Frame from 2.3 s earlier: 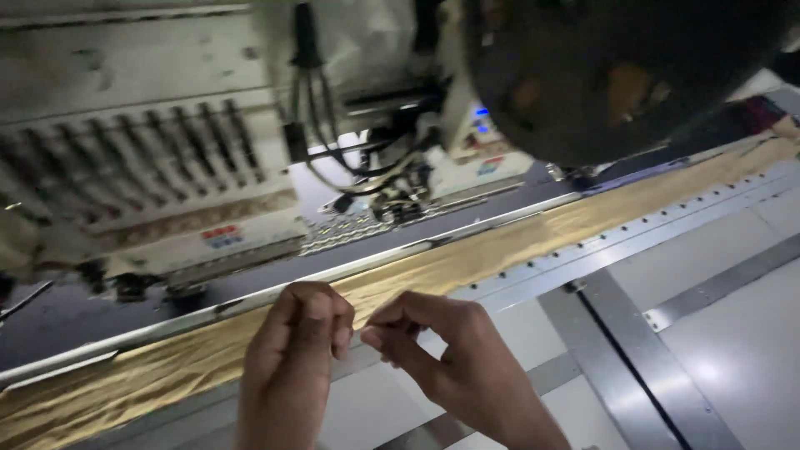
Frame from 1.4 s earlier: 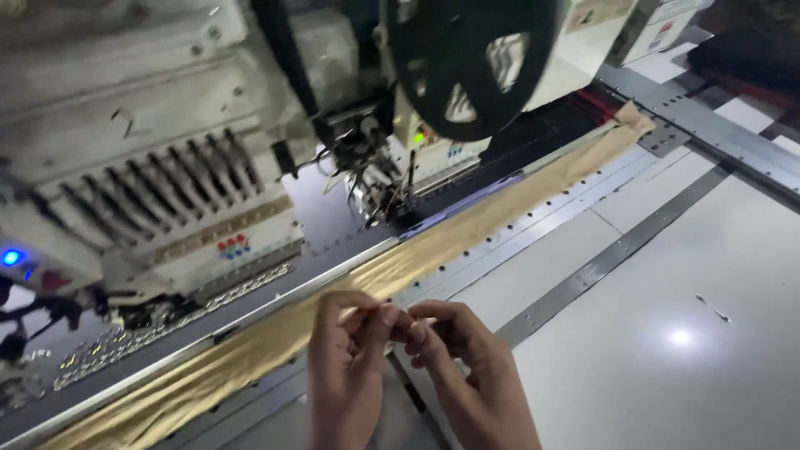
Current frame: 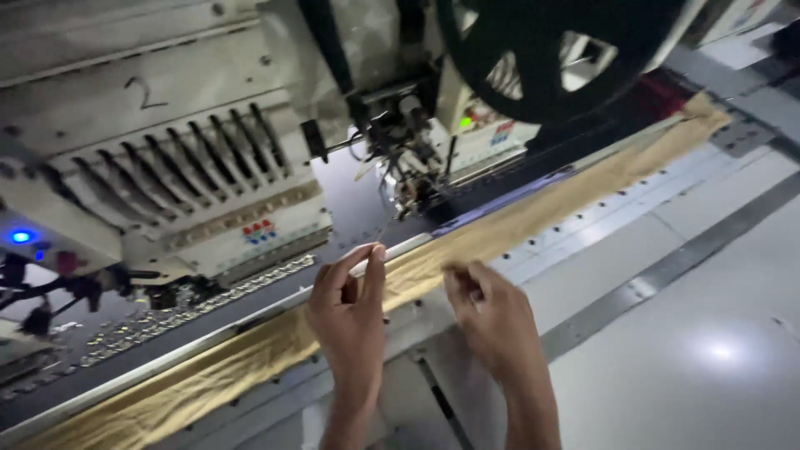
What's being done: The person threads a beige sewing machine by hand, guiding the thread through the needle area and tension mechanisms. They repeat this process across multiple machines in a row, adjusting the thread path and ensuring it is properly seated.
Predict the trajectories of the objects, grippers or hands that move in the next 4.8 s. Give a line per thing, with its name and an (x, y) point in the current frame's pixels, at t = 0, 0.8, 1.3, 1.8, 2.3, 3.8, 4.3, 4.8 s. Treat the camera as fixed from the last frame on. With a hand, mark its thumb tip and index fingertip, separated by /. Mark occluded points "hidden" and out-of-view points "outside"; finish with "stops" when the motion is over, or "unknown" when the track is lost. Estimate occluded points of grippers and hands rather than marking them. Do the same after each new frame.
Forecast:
gold sequin strip: (380, 238) (387, 238) (370, 248) (367, 250) (384, 244) hidden hidden hidden
left hand: (377, 255)/(376, 250) (371, 262)/(369, 257) (345, 267)/(339, 257) (330, 270)/(331, 277) (335, 270)/(329, 265) outside outside outside
right hand: (448, 282)/(441, 273) (397, 256)/(403, 233) (396, 269)/(388, 232) (399, 264)/(388, 237) (408, 289)/(388, 273) outside outside outside

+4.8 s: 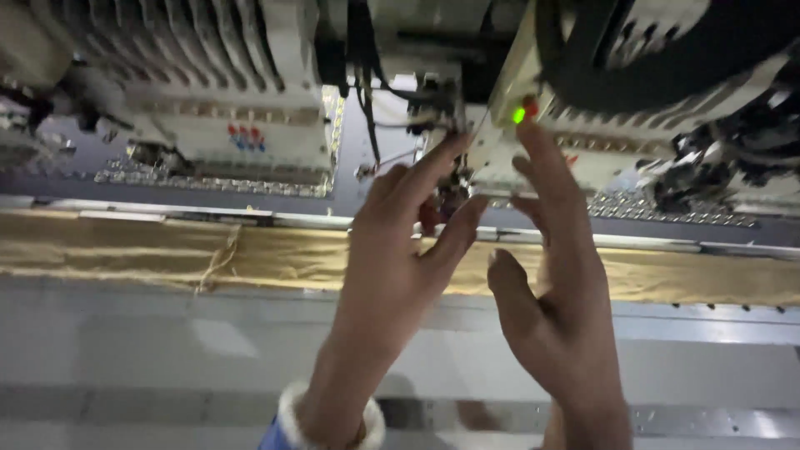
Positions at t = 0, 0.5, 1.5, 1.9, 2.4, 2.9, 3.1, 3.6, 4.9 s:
gold sequin strip: (480, 127) (481, 136) (480, 152) (466, 165) (425, 193) (397, 197) (403, 205) (393, 212) (381, 210)
left hand: (481, 204)/(470, 139) (477, 195)/(460, 137) (482, 196)/(483, 122) (449, 194)/(458, 172) (406, 188)/(406, 188) (366, 197)/(361, 207) (382, 208)/(375, 222) (371, 211)/(363, 218) (386, 259)/(415, 236)
right hand: (503, 246)/(533, 133) (598, 252)/(602, 194) (514, 264)/(523, 148) (526, 256)/(483, 200) (486, 247)/(464, 220) (463, 246)/(453, 214) (431, 253)/(425, 205) (395, 249)/(401, 210) (398, 272)/(385, 275)

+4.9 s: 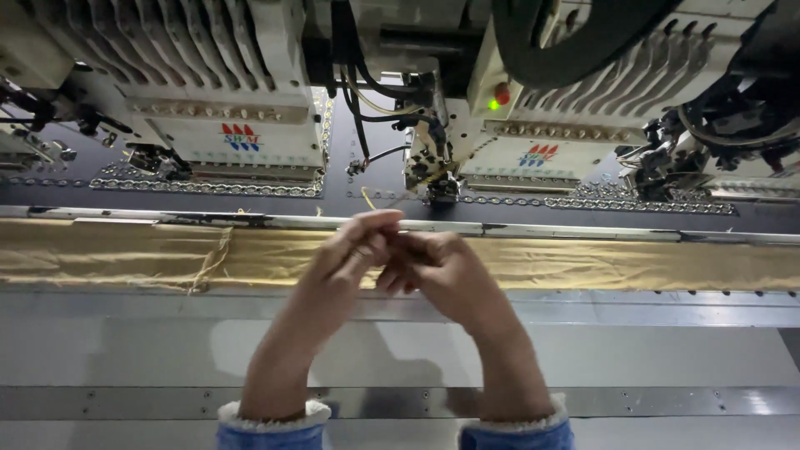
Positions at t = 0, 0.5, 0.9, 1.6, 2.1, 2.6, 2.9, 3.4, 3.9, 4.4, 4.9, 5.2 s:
left hand: (374, 247)/(402, 224) (497, 256)/(503, 246) (584, 235)/(577, 235) (578, 230)/(572, 230) (572, 222)/(573, 224) (587, 236)/(574, 232) (617, 246)/(604, 244) (622, 243)/(609, 240) (619, 241)/(607, 237) (638, 283)/(627, 297) outside unknown
right hand: (387, 259)/(374, 263) (513, 257)/(503, 248) (602, 215)/(602, 211) (598, 199)/(602, 211) (611, 208)/(604, 222) (636, 228)/(632, 222) (602, 225)/(614, 222) (603, 217)/(596, 227) (613, 212)/(612, 219) (666, 287)/(633, 274) outside unknown

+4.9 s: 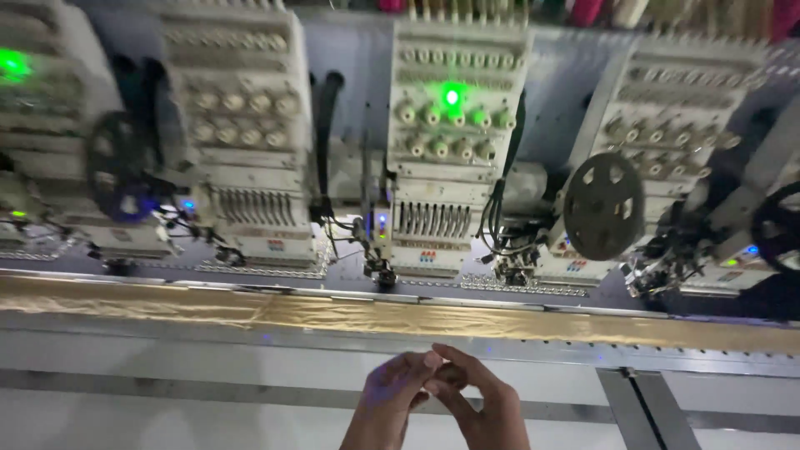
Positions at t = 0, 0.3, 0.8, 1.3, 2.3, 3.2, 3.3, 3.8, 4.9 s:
left hand: (435, 359)/(431, 369) outside outside unknown
right hand: (431, 386)/(436, 349) outside/(401, 443) outside unknown

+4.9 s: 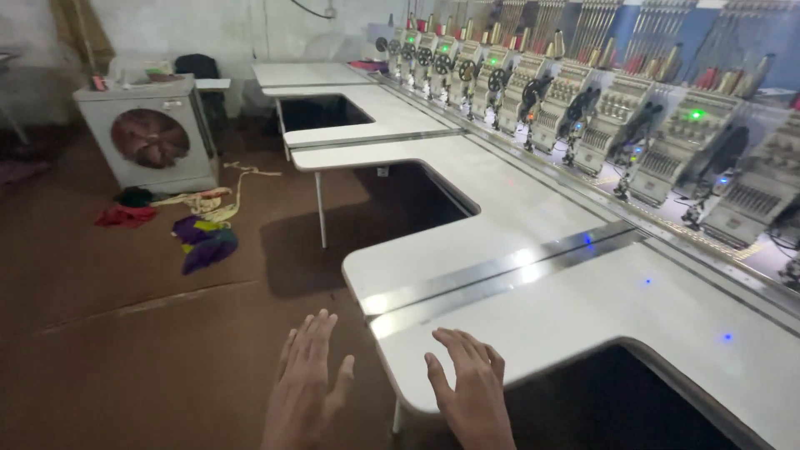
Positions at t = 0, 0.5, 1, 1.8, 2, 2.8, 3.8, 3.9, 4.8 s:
left hand: (349, 361)/(332, 318) (338, 235)/(331, 208) (367, 150)/(368, 135) (487, 108)/(490, 106) (515, 108)/(518, 107) (559, 135)/(568, 130) (563, 138)/(562, 139) (566, 134)/(563, 136) (568, 139)/(570, 141)
right hand: (430, 358)/(433, 336) (382, 235)/(387, 222) (392, 165)/(398, 156) (495, 127)/(497, 129) (523, 120)/(524, 122) (555, 164)/(556, 165) (568, 132)/(568, 132) stops

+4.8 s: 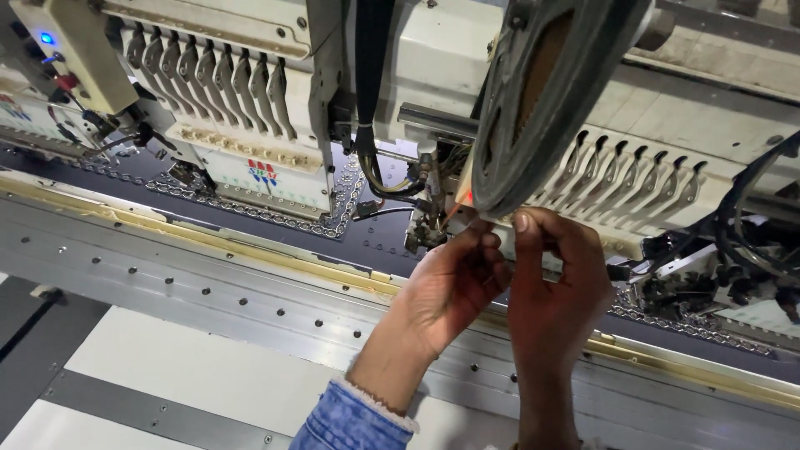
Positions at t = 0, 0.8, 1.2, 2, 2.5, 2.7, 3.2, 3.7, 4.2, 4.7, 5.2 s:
thin beige thread: (498, 222) (468, 260) (466, 277) (468, 257) (470, 255) (470, 256) (470, 256) (469, 255) (467, 255) (467, 269) (461, 268)
left hand: (483, 230)/(488, 224) (467, 259)/(458, 287) (454, 279)/(454, 292) (459, 257)/(458, 270) (460, 255)/(449, 271) (459, 255)/(449, 271) (459, 255)/(449, 270) (459, 254)/(448, 272) (458, 251)/(443, 272) (470, 294)/(467, 310) (442, 274)/(448, 273)
right hand: (530, 220)/(523, 220) (499, 267)/(484, 255) (474, 288)/(475, 283) (484, 254)/(483, 249) (489, 252)/(489, 247) (490, 251)/(492, 246) (490, 250)/(494, 245) (483, 250)/(486, 245) (480, 251)/(481, 248) (480, 258)/(479, 250) (489, 268)/(484, 259)

